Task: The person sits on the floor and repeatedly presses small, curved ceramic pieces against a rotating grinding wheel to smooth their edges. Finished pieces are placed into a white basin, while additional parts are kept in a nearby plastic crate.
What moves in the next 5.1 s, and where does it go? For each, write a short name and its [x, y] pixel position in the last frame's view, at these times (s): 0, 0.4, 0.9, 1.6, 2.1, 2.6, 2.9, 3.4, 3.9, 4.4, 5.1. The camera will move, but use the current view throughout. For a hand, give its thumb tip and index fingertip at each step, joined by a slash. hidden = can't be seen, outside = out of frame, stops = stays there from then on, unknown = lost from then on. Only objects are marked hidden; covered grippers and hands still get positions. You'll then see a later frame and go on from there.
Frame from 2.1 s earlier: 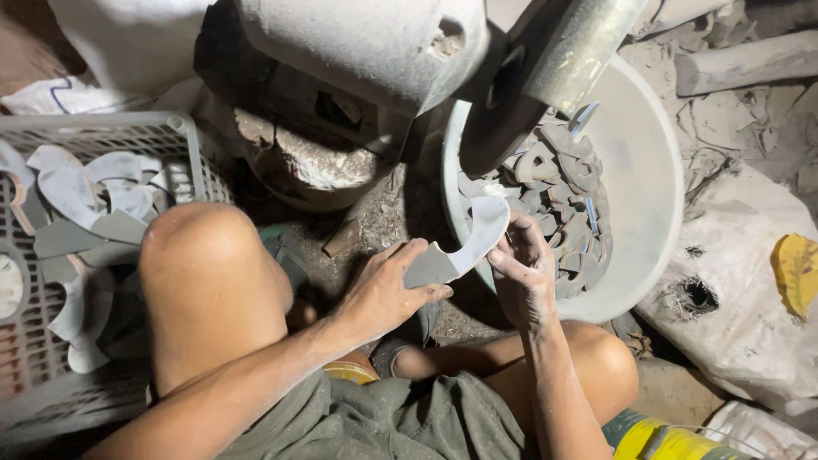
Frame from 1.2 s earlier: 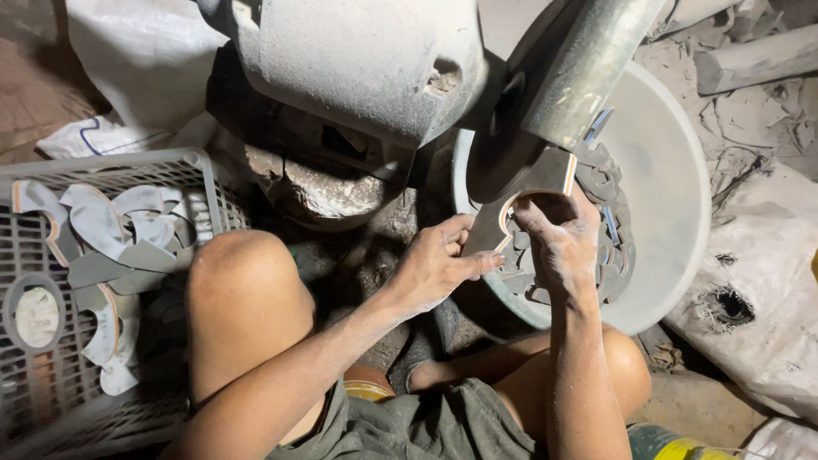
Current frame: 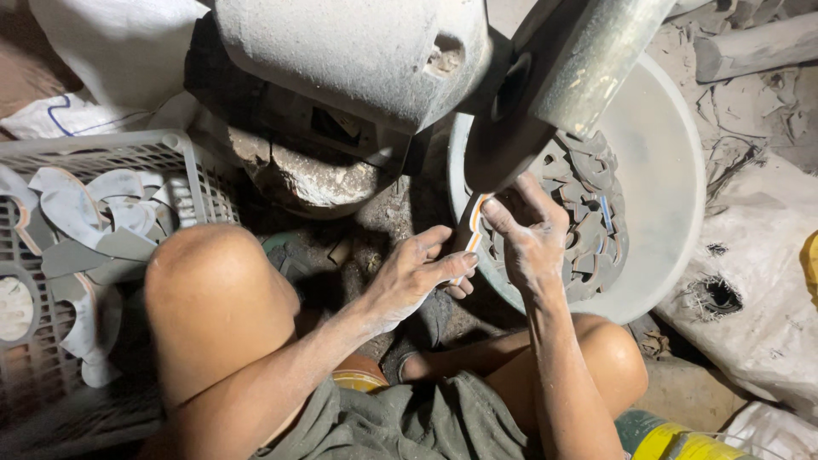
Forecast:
curved gray piece with striped edge: [476, 211] [462, 238] [511, 181] [467, 223] [482, 196] [461, 216] [456, 229] [473, 202] [457, 238] [216, 161] [50, 254]
left hand: [471, 261]/[472, 256] [450, 318]/[442, 292] [491, 251]/[490, 241] [450, 293]/[436, 274] [474, 259]/[472, 251] [447, 282]/[446, 272] [441, 306]/[434, 281] [464, 261]/[452, 237] [441, 313]/[426, 272] [331, 286]/[380, 198] [462, 343]/[455, 330]
right hand: [481, 205]/[490, 176] [468, 264]/[477, 234] [515, 183]/[530, 148] [481, 237]/[493, 201] [503, 193]/[509, 164] [474, 213]/[482, 188] [480, 245]/[490, 207] [492, 196]/[498, 173] [490, 261]/[505, 218] [545, 238]/[554, 214] [512, 226]/[537, 193]

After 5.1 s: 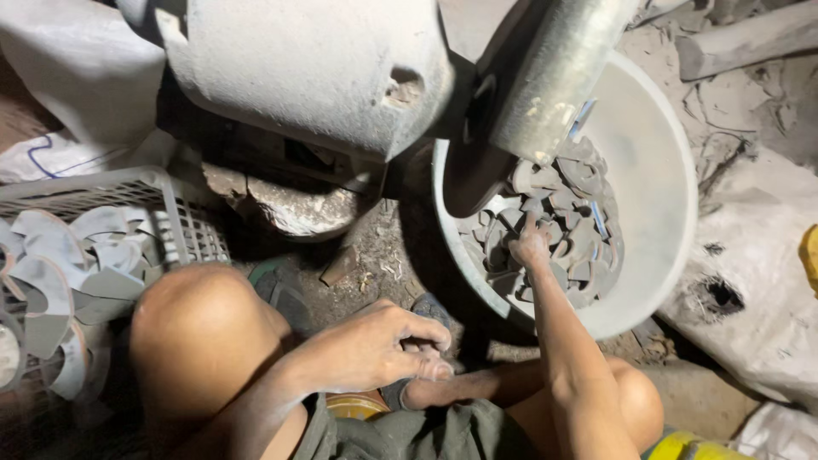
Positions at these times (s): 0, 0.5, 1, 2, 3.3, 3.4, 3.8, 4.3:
curved gray piece with striped edge: hidden hidden [455, 267] [472, 215] [451, 257] [440, 285] [464, 278] [457, 238]
left hand: [444, 375]/[440, 360] [448, 294]/[447, 311] [453, 293]/[449, 274] [472, 254]/[459, 228] [440, 319]/[415, 273] [437, 345]/[420, 293] [458, 329]/[441, 292] [464, 250]/[447, 241]
right hand: [510, 240]/[532, 206] [508, 217]/[546, 203] [461, 352]/[465, 319] [496, 202]/[495, 165] [460, 260]/[465, 223] [455, 293]/[461, 248] [487, 275]/[483, 224] [478, 198]/[479, 173]

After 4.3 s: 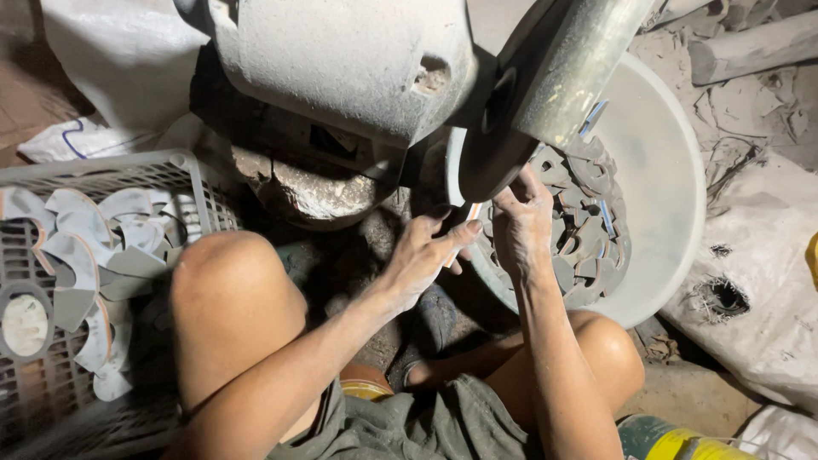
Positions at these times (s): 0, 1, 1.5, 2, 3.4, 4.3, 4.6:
curved gray piece with striped edge: [468, 220] [490, 252] [504, 184] [493, 200] [476, 226] [449, 243] [460, 243]
left hand: [475, 229]/[457, 225] [452, 266]/[465, 276] [494, 252]/[487, 224] [490, 233]/[487, 233] [470, 297]/[456, 276] [441, 307]/[429, 296] [452, 313]/[441, 287]
right hand: [490, 180]/[492, 157] [513, 244]/[521, 209] [500, 196]/[512, 162] [491, 174]/[511, 133] [495, 244]/[505, 207] [462, 253]/[473, 215] [482, 262]/[497, 220]

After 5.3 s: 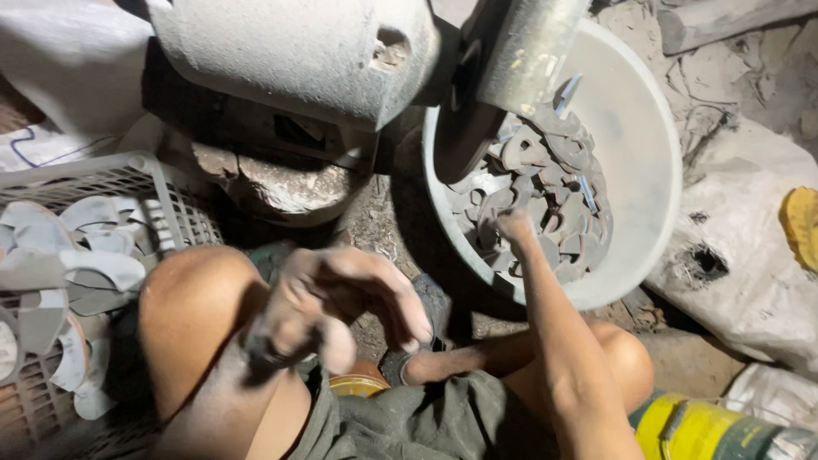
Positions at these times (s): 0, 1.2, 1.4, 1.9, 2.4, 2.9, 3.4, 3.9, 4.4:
curved gray piece with striped edge: hidden [503, 268] [483, 232] [449, 198] [443, 197] [444, 214] [455, 254] [454, 201] [447, 205]
left hand: [341, 348]/[390, 275] [466, 317]/[469, 264] [466, 290]/[459, 248] [456, 220]/[442, 204] [456, 211]/[453, 207] [444, 246]/[416, 218] [438, 315]/[428, 280] [462, 224]/[447, 209] [444, 234]/[420, 211]
right hand: [490, 216]/[495, 219] [562, 242]/[523, 212] [526, 194]/[502, 180] [475, 167]/[476, 131] [469, 159]/[466, 138] [457, 188]/[461, 163] [478, 259]/[475, 216] [480, 174]/[480, 145] [461, 182]/[467, 157]

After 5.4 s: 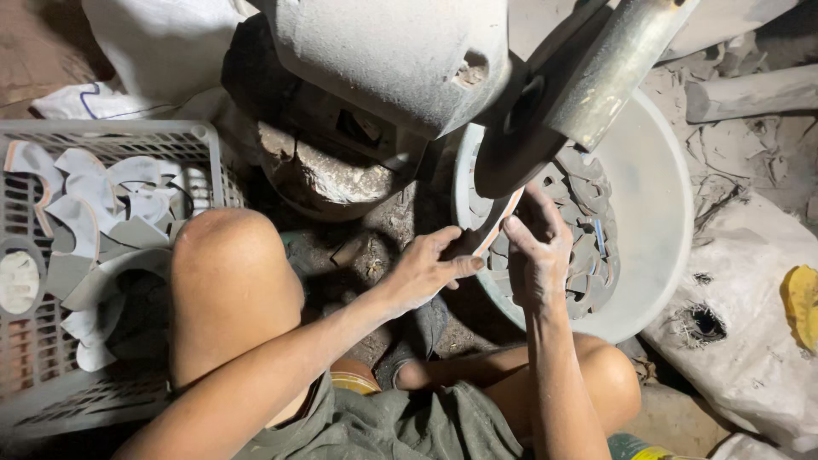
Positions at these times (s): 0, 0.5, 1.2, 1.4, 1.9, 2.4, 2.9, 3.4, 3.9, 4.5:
curved gray piece with striped edge: [496, 220] [492, 267] [517, 193] [521, 186] [500, 205] [486, 210] [463, 228] [492, 209] [475, 212] [471, 244]
left hand: [479, 264]/[469, 240] [461, 318]/[452, 273] [512, 262]/[501, 247] [514, 253]/[506, 233] [510, 228]/[505, 228] [495, 242]/[488, 236] [461, 296]/[434, 257] [492, 271]/[482, 257] [472, 264]/[463, 251] [464, 310]/[450, 281]
right hand: [507, 224]/[519, 184] [513, 275]/[525, 228] [524, 211]/[540, 177] [528, 195]/[542, 164] [517, 174]/[536, 137] [502, 193]/[511, 166] [469, 248]/[477, 222] [508, 218]/[520, 185] [491, 208]/[502, 178] [504, 266]/[518, 225]

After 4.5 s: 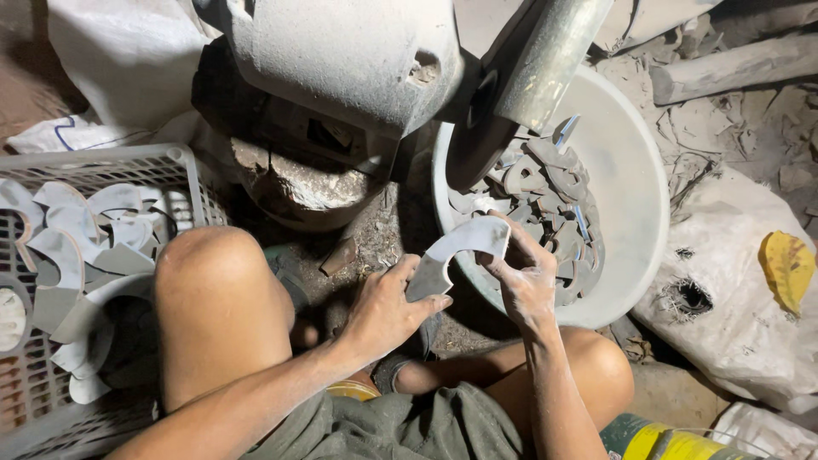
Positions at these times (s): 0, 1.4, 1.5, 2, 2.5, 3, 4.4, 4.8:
curved gray piece with striped edge: [454, 241] [162, 194] [107, 192] [140, 226] stops
curved gray piece with orange-striped edge: hidden hidden hidden hidden [521, 201] [485, 214] [455, 208] [441, 256]
left hand: [447, 303]/[432, 277] [214, 278]/[276, 134] [218, 280]/[290, 159] [440, 313]/[436, 304] [455, 286]/[444, 262] [474, 256]/[460, 220] [459, 229]/[432, 213] [437, 306]/[418, 268]
right hand: [481, 256]/[491, 217] [547, 214]/[552, 197] [553, 208]/[555, 197] [493, 249]/[497, 226] [517, 198]/[526, 191] [518, 182]/[504, 159] [475, 178]/[472, 159] [454, 258]/[460, 220]

